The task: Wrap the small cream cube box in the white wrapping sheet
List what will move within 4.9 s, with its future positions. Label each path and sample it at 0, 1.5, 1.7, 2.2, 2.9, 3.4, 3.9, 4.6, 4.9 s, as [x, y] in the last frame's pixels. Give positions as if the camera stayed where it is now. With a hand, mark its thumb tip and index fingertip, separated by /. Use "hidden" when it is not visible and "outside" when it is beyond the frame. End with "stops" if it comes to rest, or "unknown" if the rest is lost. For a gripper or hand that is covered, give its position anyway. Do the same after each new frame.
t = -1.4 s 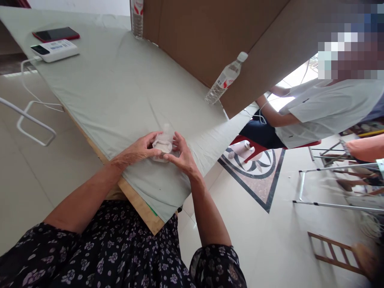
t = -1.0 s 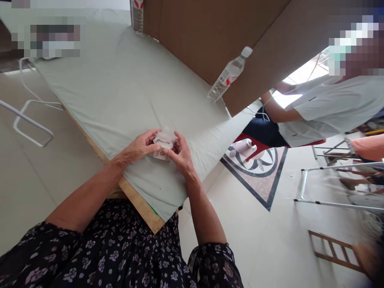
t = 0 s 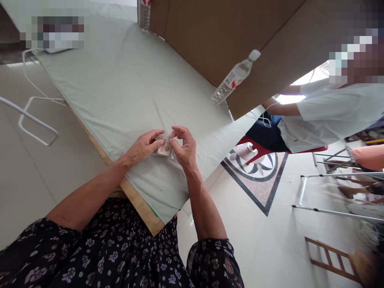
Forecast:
left hand: [165, 141]/[165, 132] [162, 146]/[164, 129] [161, 147]/[161, 127] [157, 148]/[161, 127] [144, 136]/[147, 124] [144, 136]/[148, 126] [144, 136]/[149, 127] [146, 136]/[151, 128] [159, 146]/[159, 127]
right hand: [171, 139]/[170, 128] [162, 148]/[166, 134] [164, 151]/[170, 132] [164, 152]/[167, 142] [185, 142]/[185, 137] [184, 143]/[182, 138] [185, 142]/[182, 139] [184, 143]/[181, 141] [176, 142]/[173, 141]

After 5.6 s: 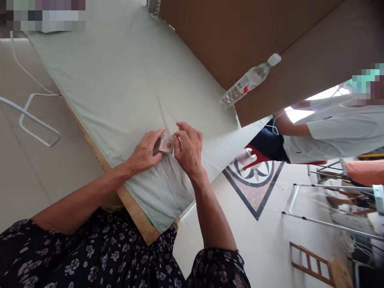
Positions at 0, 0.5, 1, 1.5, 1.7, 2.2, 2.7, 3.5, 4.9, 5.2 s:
small cream cube box: [166, 146] [166, 150] [164, 154] [163, 154] [211, 145] stops
white translucent wrapping sheet: [167, 145] [170, 144] [169, 141] [167, 143] [172, 139] [177, 139] [175, 132] [169, 142] stops
left hand: [159, 152]/[167, 130] [161, 156]/[168, 127] [164, 152]/[165, 133] [160, 147]/[164, 131] [162, 145]/[160, 129] [154, 130]/[151, 133] [146, 122]/[148, 117] [157, 152]/[163, 137] [164, 136]/[166, 126] [155, 138]/[157, 126]
right hand: [174, 136]/[170, 139] [183, 114]/[179, 117] [190, 103]/[187, 105] [174, 136]/[174, 141] [188, 137]/[185, 141] [195, 134]/[192, 136] [202, 137]/[201, 134] [175, 151]/[176, 142] [166, 154]/[171, 142] [165, 154]/[171, 142]

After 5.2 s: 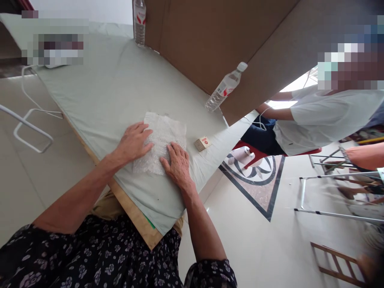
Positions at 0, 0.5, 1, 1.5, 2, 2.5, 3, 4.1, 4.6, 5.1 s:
small cream cube box: [202, 144] [202, 144] [203, 145] [164, 146] [163, 146] [163, 146] [163, 146] [163, 149] stops
left hand: [150, 143]/[151, 133] [151, 160]/[152, 141] [151, 162]/[153, 140] [150, 162]/[153, 138] [149, 162]/[153, 138] [149, 160]/[153, 139] [148, 158]/[152, 140] [163, 144]/[157, 146] stops
right hand: [161, 157]/[165, 146] [183, 155]/[182, 151] [197, 145]/[205, 137] [162, 153]/[162, 137] [165, 153]/[164, 136] [166, 156]/[168, 137] [163, 166]/[158, 167] [166, 142]/[165, 146] [166, 143]/[166, 148] [175, 144]/[173, 143]

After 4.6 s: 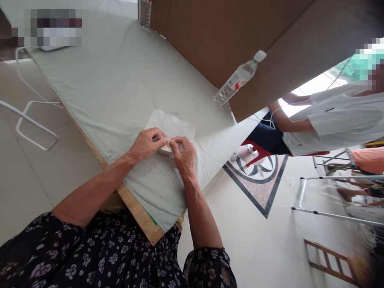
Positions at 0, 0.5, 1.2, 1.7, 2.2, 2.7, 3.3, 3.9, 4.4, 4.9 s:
white translucent wrapping sheet: [170, 134] [171, 135] [170, 133] [168, 132] [175, 133] [179, 140] [178, 138] [175, 132] [172, 131] [174, 134]
left hand: [167, 141]/[162, 143] [167, 142]/[163, 143] [150, 139]/[152, 129] [149, 139]/[141, 135] [160, 138]/[155, 138] [165, 148]/[166, 147] [166, 148]/[171, 144] [169, 148]/[174, 141] [169, 146]/[169, 139] [170, 149]/[173, 135]
right hand: [172, 139]/[170, 144] [180, 141]/[178, 139] [160, 148]/[159, 144] [157, 147]/[159, 146] [158, 146]/[160, 132] [191, 156]/[195, 146] [178, 146]/[193, 134] [172, 143]/[179, 131] [172, 154]/[169, 132] [178, 135]/[183, 131]

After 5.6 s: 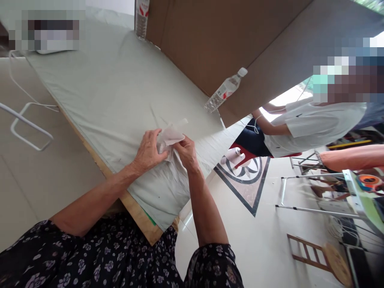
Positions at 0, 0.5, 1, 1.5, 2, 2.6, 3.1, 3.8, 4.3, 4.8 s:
white translucent wrapping sheet: [170, 138] [165, 154] [166, 149] stops
left hand: [165, 151]/[164, 132] [162, 153]/[165, 146] [168, 154]/[170, 143] [168, 156]/[169, 135] [169, 157]/[170, 135] [168, 158]/[171, 136] [169, 158]/[174, 142] [169, 157]/[170, 148] [170, 152]/[171, 147] [167, 151]/[167, 138]
right hand: [171, 140]/[169, 141] [166, 163]/[165, 149] [174, 146]/[173, 149] [168, 149]/[168, 144] [172, 149]/[172, 144] [172, 147]/[169, 144] [168, 145]/[168, 147] [173, 148]/[171, 147] [168, 153]/[178, 135] [167, 151]/[172, 138]

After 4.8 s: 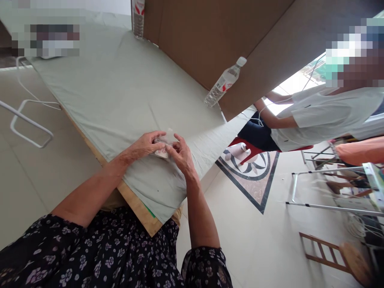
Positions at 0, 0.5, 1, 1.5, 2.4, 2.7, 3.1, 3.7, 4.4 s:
white translucent wrapping sheet: [166, 144] [164, 147] [165, 147] [163, 147] [160, 150] [163, 149] stops
left hand: [165, 146]/[166, 134] [164, 146]/[165, 132] [163, 146]/[166, 132] [165, 143]/[167, 134] [162, 142]/[166, 135] [159, 137]/[161, 129] [156, 134]/[157, 129] [156, 135]/[157, 130] [158, 141]/[161, 130]
right hand: [166, 146]/[171, 134] [169, 145]/[171, 136] [170, 139]/[172, 132] [168, 142]/[166, 136] [158, 159]/[160, 145] [176, 152]/[186, 141] [174, 151]/[184, 140] [178, 149]/[184, 143] [159, 154]/[170, 135]

